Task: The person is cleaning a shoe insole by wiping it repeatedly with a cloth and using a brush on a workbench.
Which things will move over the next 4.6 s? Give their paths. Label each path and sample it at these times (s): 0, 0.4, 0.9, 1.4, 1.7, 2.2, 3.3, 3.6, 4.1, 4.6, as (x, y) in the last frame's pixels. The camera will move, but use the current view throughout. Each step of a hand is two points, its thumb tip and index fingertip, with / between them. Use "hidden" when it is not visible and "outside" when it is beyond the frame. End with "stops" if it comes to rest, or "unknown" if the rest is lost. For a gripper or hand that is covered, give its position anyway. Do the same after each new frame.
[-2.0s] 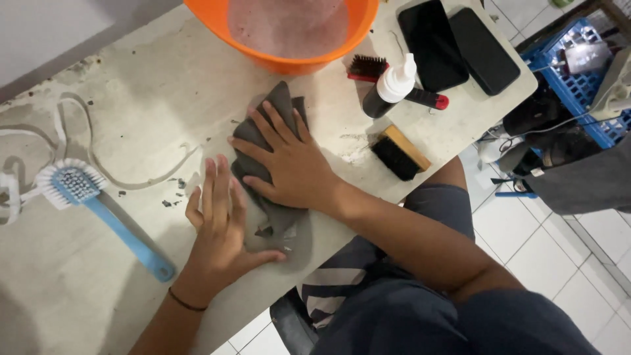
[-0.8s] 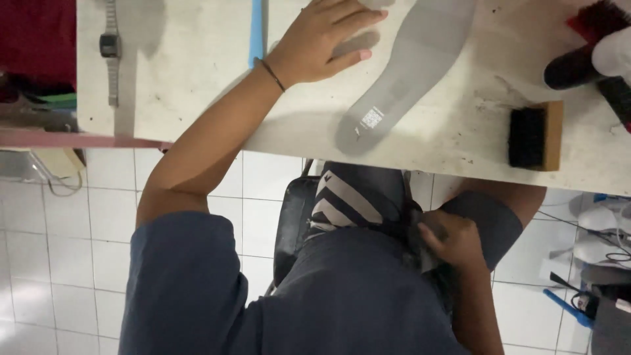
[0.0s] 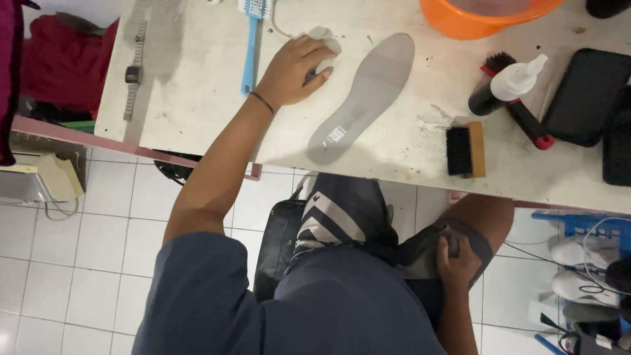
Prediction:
grey insole with green underside: (367, 97) (367, 97) (367, 95) (367, 96) (368, 92) (369, 91) (370, 97) (364, 93) (391, 117) (356, 114)
dark grey cloth: (429, 251) (428, 255) (438, 243) (425, 222) (428, 226) (434, 233) (441, 254) (431, 249) (414, 225) (367, 125)
left hand: (329, 69)/(335, 55) (339, 67)/(343, 49) (384, 113)/(382, 68) (380, 112)/(376, 73) (376, 98)/(371, 88) (379, 103)/(375, 97) (377, 120)/(389, 78) (368, 99)/(381, 76) (357, 136)/(384, 87) (349, 110)/(369, 80)
right hand: (445, 238)/(449, 235) (443, 238)/(448, 238) (443, 230)/(452, 230) (431, 193)/(445, 206) (434, 178)/(447, 194) (438, 215)/(449, 215) (451, 237)/(461, 231) (436, 236)/(444, 228) (421, 235)/(425, 200) (365, 109)/(369, 111)

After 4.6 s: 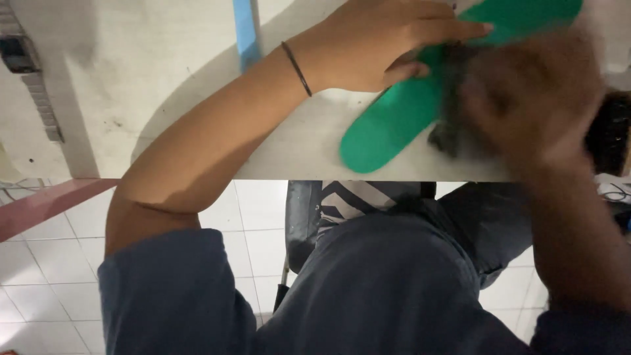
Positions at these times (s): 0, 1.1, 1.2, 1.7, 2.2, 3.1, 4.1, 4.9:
grey insole with green underside: (434, 74) (456, 62) (453, 64) (455, 62) (483, 52) (435, 101) (410, 95) (407, 113)
dark grey cloth: (468, 108) (385, 180) (385, 248) (496, 248) (493, 228) (501, 217) stops
left hand: (424, 70)/(485, 25) (426, 58)/(464, 31) (431, 62)/(463, 30) (463, 76)/(476, 11) (458, 90)/(474, 44) (390, 176)/(370, 119) (305, 150)/(323, 98) (301, 149)/(327, 111)
right hand: (464, 76)/(473, 82) (392, 188)/(384, 170) (395, 214)/(410, 215) (513, 256)/(481, 237) (528, 217)/(522, 222) (530, 206)/(525, 207) (528, 205)/(522, 212) (529, 208)/(522, 211)

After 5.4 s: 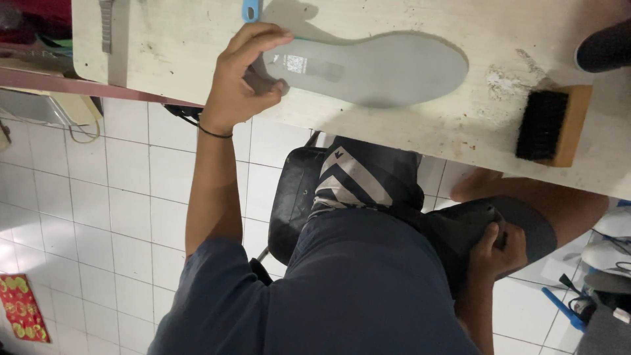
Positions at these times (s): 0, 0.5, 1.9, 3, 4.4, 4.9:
grey insole with green underside: (363, 69) (386, 49) (431, 29) (432, 31) (436, 24) (437, 21)
dark grey cloth: (471, 232) (447, 233) (427, 103) (423, 100) (441, 98) (440, 95)
left hand: (279, 77)/(292, 38) (357, 136)/(359, 71) (378, 109)/(443, 3) (372, 113)/(440, 5) (365, 122)/(442, 3) (364, 122)/(441, 5)
right hand: (500, 224)/(495, 228) (449, 232)/(459, 214) (396, 57)/(404, 57) (380, 64)/(386, 75) (401, 56)/(400, 75) (398, 52)/(402, 58)

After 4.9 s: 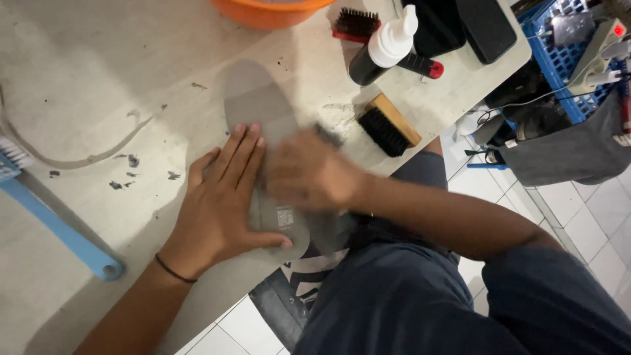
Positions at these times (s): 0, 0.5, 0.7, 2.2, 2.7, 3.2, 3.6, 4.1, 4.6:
grey insole with green underside: (268, 148) (270, 158) (266, 156) (270, 166) (275, 174) (274, 174) (269, 155) (273, 157) (272, 151)
dark grey cloth: (323, 187) (320, 211) (323, 179) (328, 199) (330, 184) (325, 191) (312, 202) (321, 177) (304, 191)
left hand: (294, 245)/(262, 140) (293, 246)/(262, 143) (296, 246)/(263, 142) (300, 255)/(269, 150) (301, 261)/(270, 151) (299, 263)/(267, 152) (290, 258)/(263, 150) (294, 256)/(268, 149) (294, 253)/(269, 149)
right hand: (269, 193)/(274, 190) (271, 218)/(280, 215) (275, 191)/(269, 181) (299, 200)/(290, 190) (320, 135)/(329, 151) (283, 210)/(288, 203) (280, 207)/(275, 200) (273, 187)/(277, 181) (281, 233)/(271, 218)

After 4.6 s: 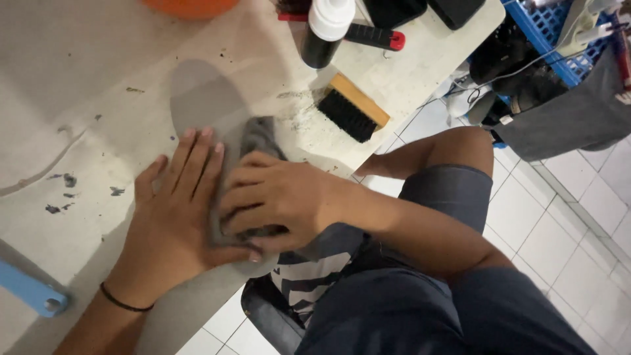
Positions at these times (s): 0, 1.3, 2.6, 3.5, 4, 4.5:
grey insole with green underside: (222, 148) (218, 152) (252, 203) (264, 230) (252, 223) (257, 230)
dark grey cloth: (261, 187) (254, 183) (211, 127) (212, 134) (204, 101) (214, 116)
left hand: (261, 259)/(219, 146) (206, 254)/(206, 144) (292, 294)/(313, 258) (277, 280)/(300, 282) (281, 280)/(307, 268) (277, 273)/(302, 271)
right hand: (237, 237)/(227, 222) (239, 266)/(201, 237) (207, 186)/(168, 155) (194, 201)/(155, 159) (174, 178)/(131, 117) (190, 190)/(144, 138)

